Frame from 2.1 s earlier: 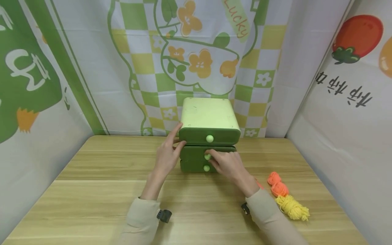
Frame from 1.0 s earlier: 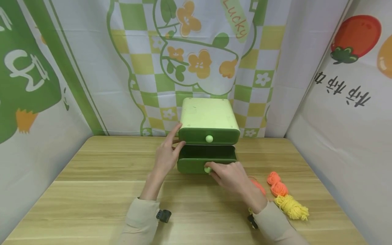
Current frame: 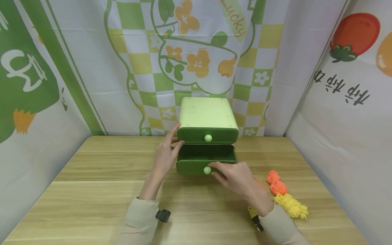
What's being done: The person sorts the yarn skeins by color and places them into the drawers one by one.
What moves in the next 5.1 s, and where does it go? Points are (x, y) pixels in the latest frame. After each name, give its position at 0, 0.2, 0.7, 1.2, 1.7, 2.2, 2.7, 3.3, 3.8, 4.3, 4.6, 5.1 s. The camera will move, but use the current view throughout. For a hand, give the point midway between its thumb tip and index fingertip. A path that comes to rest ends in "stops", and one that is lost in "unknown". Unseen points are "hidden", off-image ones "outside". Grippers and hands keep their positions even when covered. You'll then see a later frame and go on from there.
right hand: (205, 169) (210, 168) (221, 165) (229, 166) (236, 167) (239, 170) (241, 174) (242, 179) (243, 183) (244, 186) (244, 187) (243, 182)

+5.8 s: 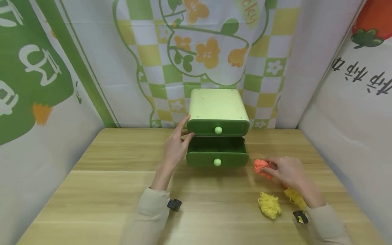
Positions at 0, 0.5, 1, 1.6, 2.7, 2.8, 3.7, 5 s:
small orange yarn skein: (264, 168) (262, 155) (252, 146) (238, 141) (218, 141) (216, 142) (204, 145) (207, 146)
right hand: (255, 166) (255, 156) (248, 148) (235, 141) (214, 141) (212, 141) (200, 145) (205, 141)

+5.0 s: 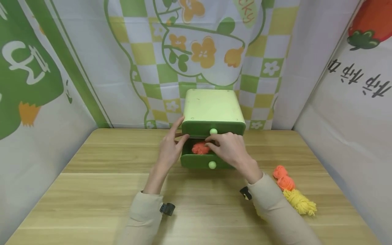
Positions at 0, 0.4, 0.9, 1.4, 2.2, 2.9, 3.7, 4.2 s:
right hand: (201, 143) (210, 142) (223, 142) (237, 143) (254, 149) (263, 153) (269, 163) (272, 169)

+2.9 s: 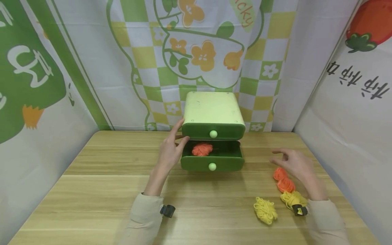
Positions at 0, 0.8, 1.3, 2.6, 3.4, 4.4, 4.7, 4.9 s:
long orange yarn skein: (284, 180) (284, 180) (284, 180) (283, 176) (269, 165) (246, 148) (238, 147) (233, 147)
right hand: (263, 154) (269, 164) (273, 171) (272, 166) (264, 156) (241, 141) (236, 139) (231, 140)

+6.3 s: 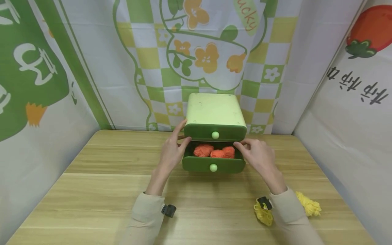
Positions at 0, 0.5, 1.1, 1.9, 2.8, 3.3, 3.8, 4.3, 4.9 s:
green drawer with round knob: (214, 164) (214, 164) (214, 164) (214, 164) (213, 163) (214, 156) (214, 150) stops
right hand: (230, 143) (228, 143) (219, 153) (208, 172) (208, 167) (209, 159) (208, 153) (208, 151) (204, 160)

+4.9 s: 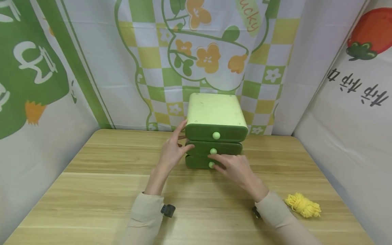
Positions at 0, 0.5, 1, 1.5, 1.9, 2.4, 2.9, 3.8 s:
green drawer with round knob: (212, 163) (212, 163) (212, 163) (212, 163) (211, 167) (212, 173) (212, 179) (213, 183)
right hand: (205, 161) (205, 163) (206, 164) (205, 164) (206, 168) (207, 175) (207, 181) (208, 188)

